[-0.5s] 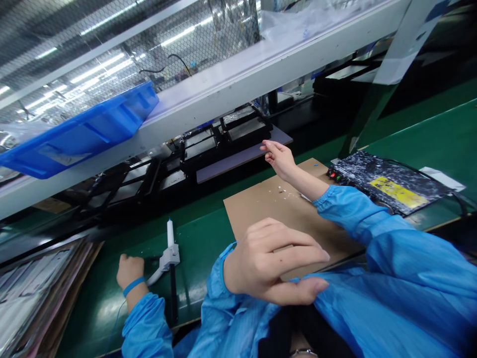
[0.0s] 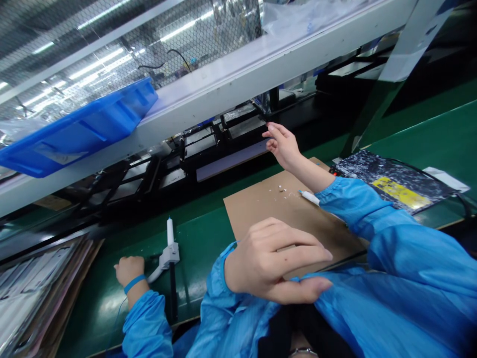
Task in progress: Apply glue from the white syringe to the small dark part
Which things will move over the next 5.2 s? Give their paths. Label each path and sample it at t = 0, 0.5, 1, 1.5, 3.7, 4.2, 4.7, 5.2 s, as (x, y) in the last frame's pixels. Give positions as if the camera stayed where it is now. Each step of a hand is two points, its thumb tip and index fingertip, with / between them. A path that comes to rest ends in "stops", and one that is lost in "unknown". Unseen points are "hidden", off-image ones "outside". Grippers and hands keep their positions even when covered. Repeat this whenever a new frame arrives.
left hand: (333, 294)/(331, 257) (339, 288)/(334, 263) (340, 295)/(333, 262) (337, 285)/(334, 261) (334, 275)/(328, 259) (349, 283)/(328, 256) (345, 281)/(329, 260) (341, 273)/(331, 258)
right hand: (265, 122)/(267, 125) (259, 93)/(265, 110) (246, 100)/(259, 108) (250, 104)/(261, 104) unknown

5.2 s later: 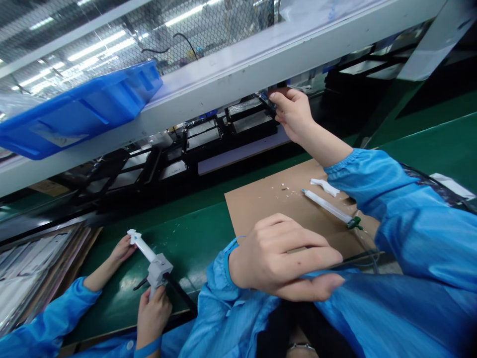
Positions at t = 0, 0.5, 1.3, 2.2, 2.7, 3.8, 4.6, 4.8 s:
left hand: (350, 275)/(338, 259) (351, 285)/(340, 260) (344, 285)/(338, 257) (343, 279)/(338, 252) (349, 277)/(339, 253) (347, 281)/(336, 254) (344, 282)/(337, 253) (340, 281)/(338, 253)
right hand: (263, 87)/(275, 98) (264, 97)/(276, 105) (265, 81)/(277, 94) (264, 95)/(283, 107) (260, 105)/(272, 113) (253, 91)/(269, 104) (262, 91)/(275, 102) (265, 90)/(277, 100)

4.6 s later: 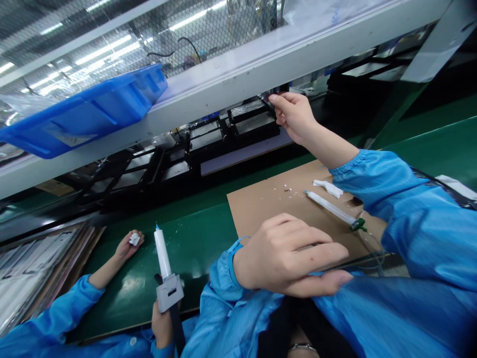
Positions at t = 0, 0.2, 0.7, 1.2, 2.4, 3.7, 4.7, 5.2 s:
left hand: (350, 283)/(342, 254) (346, 282)/(343, 253) (354, 283)/(346, 253) (354, 280)/(344, 251) (371, 304)/(348, 262) (342, 247)/(329, 231) stops
right hand: (266, 93)/(278, 104) (269, 92)/(281, 102) (262, 89)/(278, 99) (263, 99)/(275, 96) (283, 71)/(289, 83) (276, 79)/(285, 94) (283, 118)/(275, 129) (287, 180)/(291, 184)

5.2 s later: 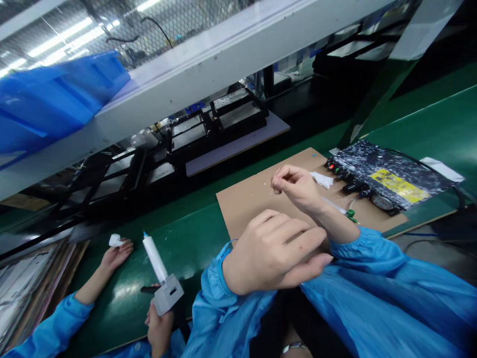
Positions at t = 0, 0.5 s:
left hand: (333, 258)/(319, 237) (297, 230)/(298, 207)
right hand: (272, 182)/(278, 183) (282, 220)/(288, 234)

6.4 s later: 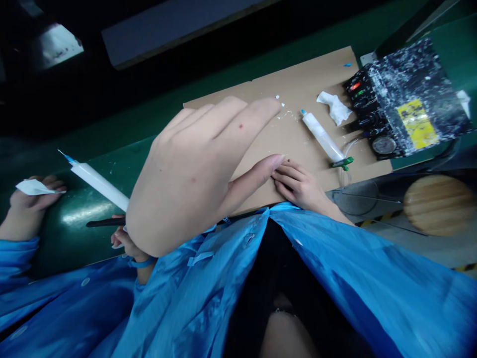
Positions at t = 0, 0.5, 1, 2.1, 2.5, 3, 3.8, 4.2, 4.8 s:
small dark part: hidden hidden hidden hidden hidden (272, 157) (312, 145) (284, 149) (250, 128)
right hand: (276, 185)/(266, 175) (274, 187)/(266, 175) (284, 188)/(275, 179) (282, 180)/(280, 178) (281, 170)/(280, 170) (279, 160)/(270, 156) (323, 145)/(306, 137) (293, 151)/(280, 147) (252, 108)/(249, 119)

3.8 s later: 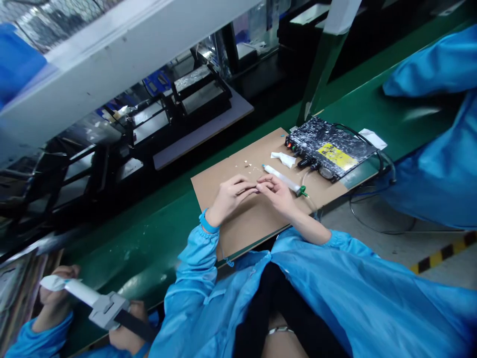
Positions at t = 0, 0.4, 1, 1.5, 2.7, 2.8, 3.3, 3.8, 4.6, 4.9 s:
small dark part: (257, 186) (249, 191) (230, 183) (227, 184) (223, 182) stops
left hand: (255, 189)/(257, 187) (234, 181)/(233, 184) (234, 187)/(228, 193) (229, 185)/(227, 186) (221, 181)/(224, 180) (224, 182)/(225, 182) (222, 181)/(225, 183) (215, 179)/(220, 178) (223, 181)/(226, 184) (224, 181)/(227, 184)
right hand: (258, 185)/(257, 181) (251, 192)/(250, 191) (226, 173)/(230, 178) (224, 176)/(230, 182) (222, 180)/(226, 185) stops

